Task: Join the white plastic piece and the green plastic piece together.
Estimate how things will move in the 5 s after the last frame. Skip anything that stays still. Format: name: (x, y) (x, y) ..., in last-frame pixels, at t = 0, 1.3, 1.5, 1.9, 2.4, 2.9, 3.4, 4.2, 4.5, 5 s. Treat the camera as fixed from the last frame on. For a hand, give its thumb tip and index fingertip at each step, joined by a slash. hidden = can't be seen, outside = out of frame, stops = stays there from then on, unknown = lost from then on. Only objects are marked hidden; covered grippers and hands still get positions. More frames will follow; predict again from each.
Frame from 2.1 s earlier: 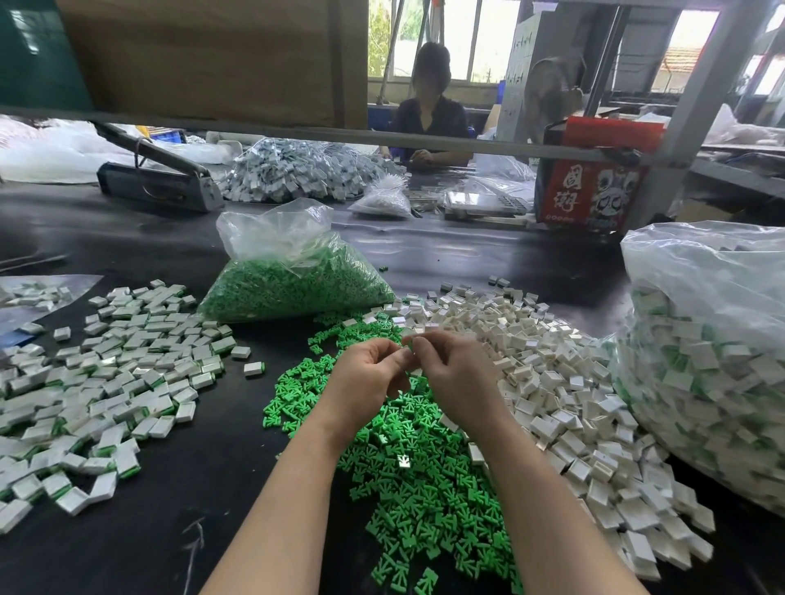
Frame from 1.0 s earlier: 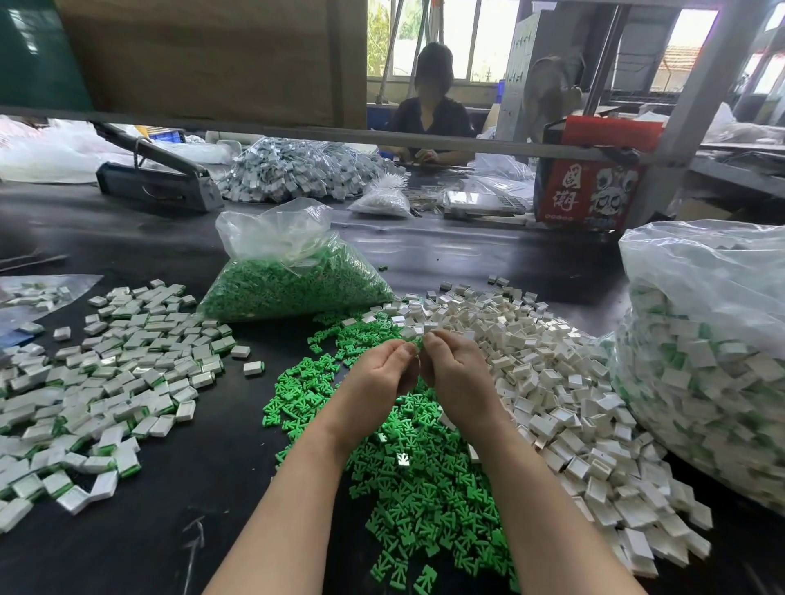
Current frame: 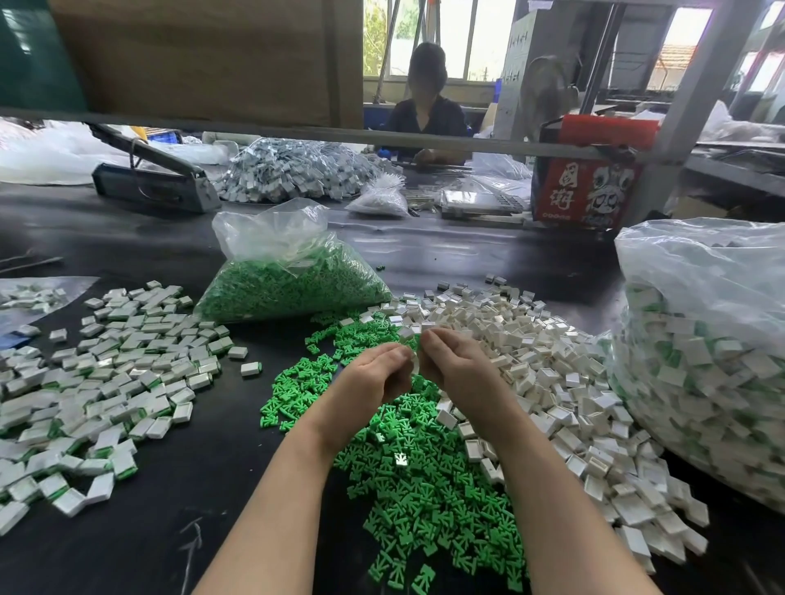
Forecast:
green plastic clip: hidden (410, 339) hidden hidden hidden hidden hidden hidden hidden (410, 364)
left hand: (408, 351)/(414, 371) (408, 339)/(417, 363) (407, 339)/(412, 366) (401, 353)/(406, 378) (412, 355)/(425, 374) (413, 357)/(426, 374) (403, 355)/(415, 375) (407, 363)/(425, 376) (410, 366)/(428, 379) (407, 364)/(407, 387)
right hand: (420, 333)/(422, 362) (412, 330)/(411, 339) (409, 330)/(410, 345) (404, 347)/(407, 376) (411, 349)/(409, 385) (410, 346)/(410, 386) (405, 349)/(412, 383) (411, 351)/(414, 391) (407, 352)/(414, 395) (415, 354)/(423, 384)

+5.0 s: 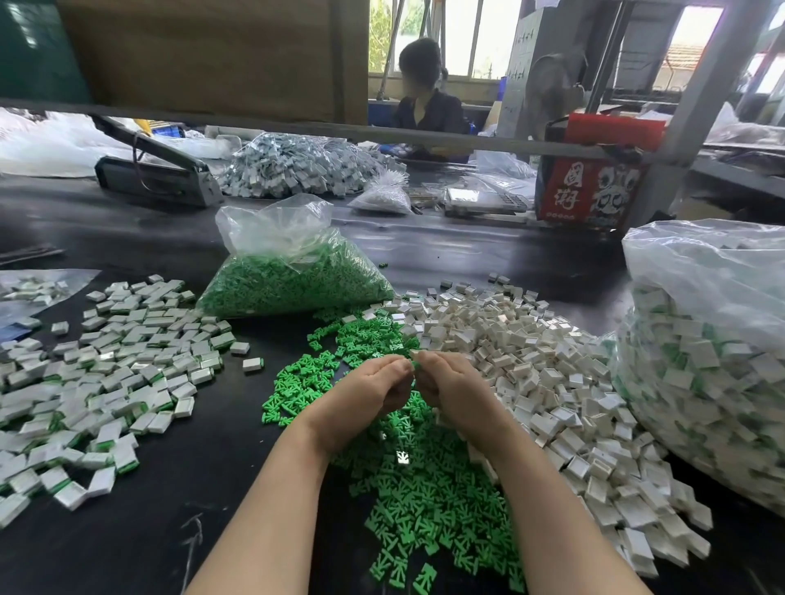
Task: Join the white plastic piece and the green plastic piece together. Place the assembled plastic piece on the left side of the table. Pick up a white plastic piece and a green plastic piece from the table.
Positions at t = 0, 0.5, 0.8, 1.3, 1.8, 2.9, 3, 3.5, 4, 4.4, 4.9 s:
left hand: (410, 362)/(410, 385) (407, 368)/(393, 390) (407, 367)/(392, 392) (414, 360)/(425, 387) (413, 360)/(436, 378) (420, 350)/(435, 373) (423, 353)/(440, 372) (417, 350)/(429, 370) (409, 355)/(432, 364) (409, 358)/(420, 380) (412, 354)/(430, 375)
right hand: (418, 353)/(426, 382) (410, 356)/(422, 390) (412, 355)/(428, 389) (413, 344)/(417, 388) (416, 345)/(418, 393) (449, 321)/(432, 360) (432, 329)/(419, 354) (423, 331)/(423, 362) (415, 346)/(413, 374) (412, 350)/(412, 378) (417, 346)/(412, 359)

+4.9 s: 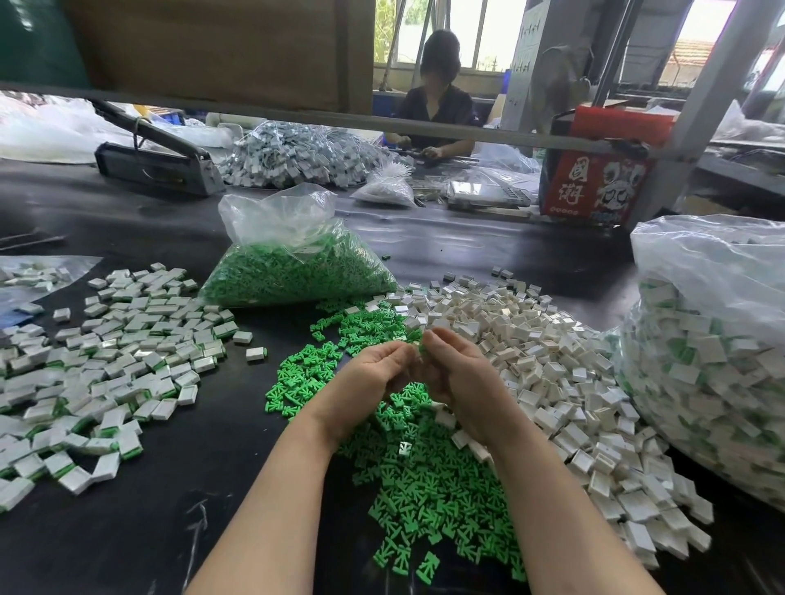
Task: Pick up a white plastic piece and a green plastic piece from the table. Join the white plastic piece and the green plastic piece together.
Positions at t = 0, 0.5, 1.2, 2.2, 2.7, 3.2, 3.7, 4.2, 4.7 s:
white plastic housing: (417, 350) (417, 349) (418, 348) (433, 342) (433, 342) (434, 342) (428, 331) (430, 331) hidden
green plastic clip: hidden hidden (418, 345) (436, 338) (435, 340) (437, 340) (428, 326) (430, 328) hidden
left hand: (417, 346)/(434, 367) (413, 351)/(428, 361) (419, 347)/(428, 364) (434, 343)/(448, 355) (436, 345)/(451, 353) (435, 345)/(450, 354) (432, 337)/(435, 325) (430, 334)/(429, 338) (421, 343)/(442, 361)
right hand: (421, 337)/(417, 351) (412, 335)/(417, 371) (421, 329)/(425, 368) (433, 313)/(428, 364) (431, 315)/(427, 361) (431, 314)/(428, 364) (458, 306)/(436, 357) (435, 320)/(428, 342) (423, 324)/(425, 357)

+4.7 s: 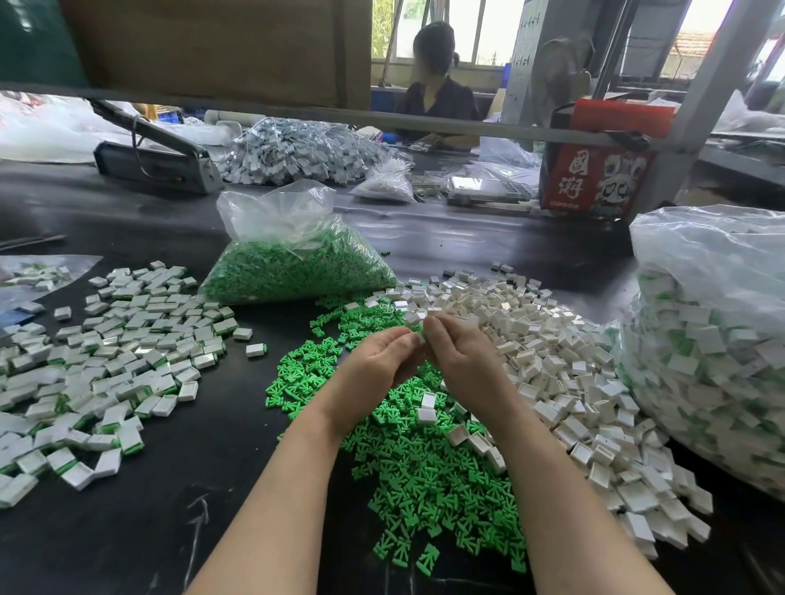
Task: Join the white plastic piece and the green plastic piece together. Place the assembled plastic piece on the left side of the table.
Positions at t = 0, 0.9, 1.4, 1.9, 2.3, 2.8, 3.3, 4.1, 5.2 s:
left hand: (420, 337)/(441, 354) (423, 335)/(429, 358) (413, 330)/(419, 344) (407, 332)/(417, 356) (414, 342)/(420, 366) (418, 343)/(432, 368) (427, 341)/(443, 362) (421, 339)/(440, 359) (411, 337)/(424, 358)
right hand: (422, 319)/(424, 351) (425, 319)/(429, 351) (427, 319)/(428, 352) (419, 323)/(426, 360) (418, 328)/(419, 371) (422, 334)/(419, 376) (420, 329)/(420, 380) (420, 327)/(417, 376) (420, 326)/(424, 361)

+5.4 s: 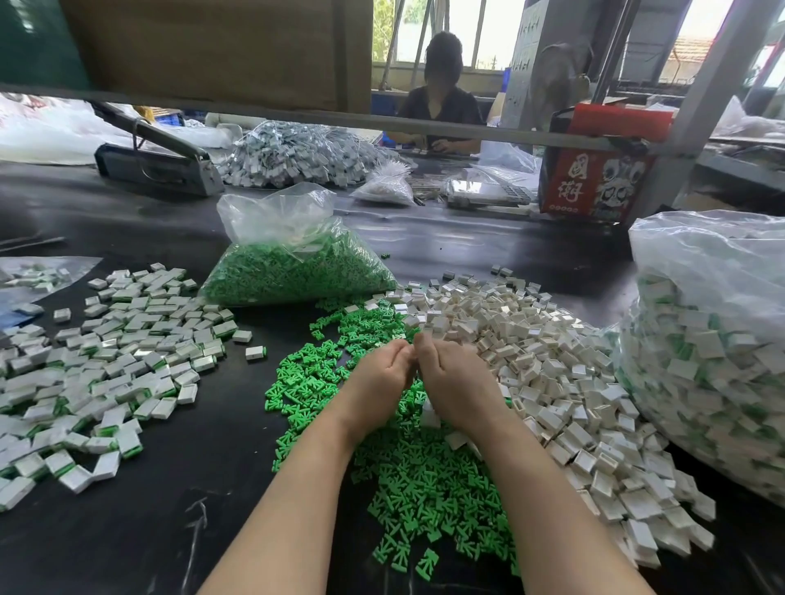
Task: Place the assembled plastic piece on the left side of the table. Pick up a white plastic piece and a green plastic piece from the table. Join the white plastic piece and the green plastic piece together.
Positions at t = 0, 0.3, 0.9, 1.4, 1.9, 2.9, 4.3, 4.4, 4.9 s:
white plastic housing: hidden hidden hidden (422, 325) hidden hidden hidden hidden (412, 343)
green plastic clip: hidden hidden hidden (424, 324) hidden hidden hidden hidden (412, 342)
left hand: (414, 345)/(428, 364) (417, 349)/(431, 359) (417, 347)/(433, 362) (417, 331)/(426, 324) (417, 337)/(430, 337) (420, 343)/(418, 352) (418, 346)/(412, 355) (417, 344)/(413, 353) (406, 347)/(421, 346)
right hand: (416, 332)/(413, 374) (421, 338)/(412, 369) (423, 334)/(415, 378) (436, 308)/(403, 354) (415, 326)/(391, 334) (405, 336)/(394, 357) (407, 338)/(394, 361) (407, 339)/(394, 362) (417, 321)/(388, 370)

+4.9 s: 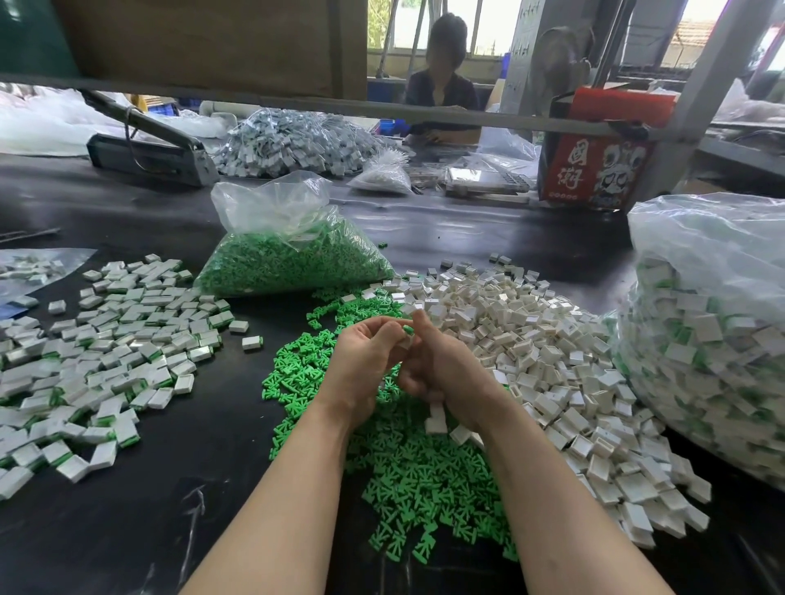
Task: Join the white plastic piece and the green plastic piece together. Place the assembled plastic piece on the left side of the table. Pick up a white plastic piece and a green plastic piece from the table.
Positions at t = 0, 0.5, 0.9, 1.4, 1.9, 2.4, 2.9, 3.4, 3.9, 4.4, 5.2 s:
white plastic housing: (408, 330) hidden hidden hidden (398, 308) (303, 332) (226, 351) stops
green plastic clip: (408, 329) hidden hidden hidden (394, 305) (303, 333) (228, 356) stops
white plastic housing: hidden hidden hidden hidden hidden hidden hidden hidden (409, 321) (383, 321) (391, 309)
left hand: (402, 335)/(417, 334) (415, 328)/(428, 352) (417, 327)/(428, 338) (417, 327)/(430, 339) (401, 312)/(400, 307) (222, 350)/(217, 340) (406, 355)/(410, 337) (410, 354)/(412, 338) (404, 322)/(406, 323) (386, 317)/(386, 315) (393, 311)/(395, 292)
right hand: (414, 309)/(384, 358) (405, 315)/(393, 360) (405, 318)/(397, 354) (409, 310)/(414, 360) (435, 301)/(416, 347) (416, 329)/(419, 335) (445, 340)/(440, 328) (458, 343)/(456, 330) (414, 321)/(409, 305) (390, 358)/(392, 357) (421, 312)/(416, 301)

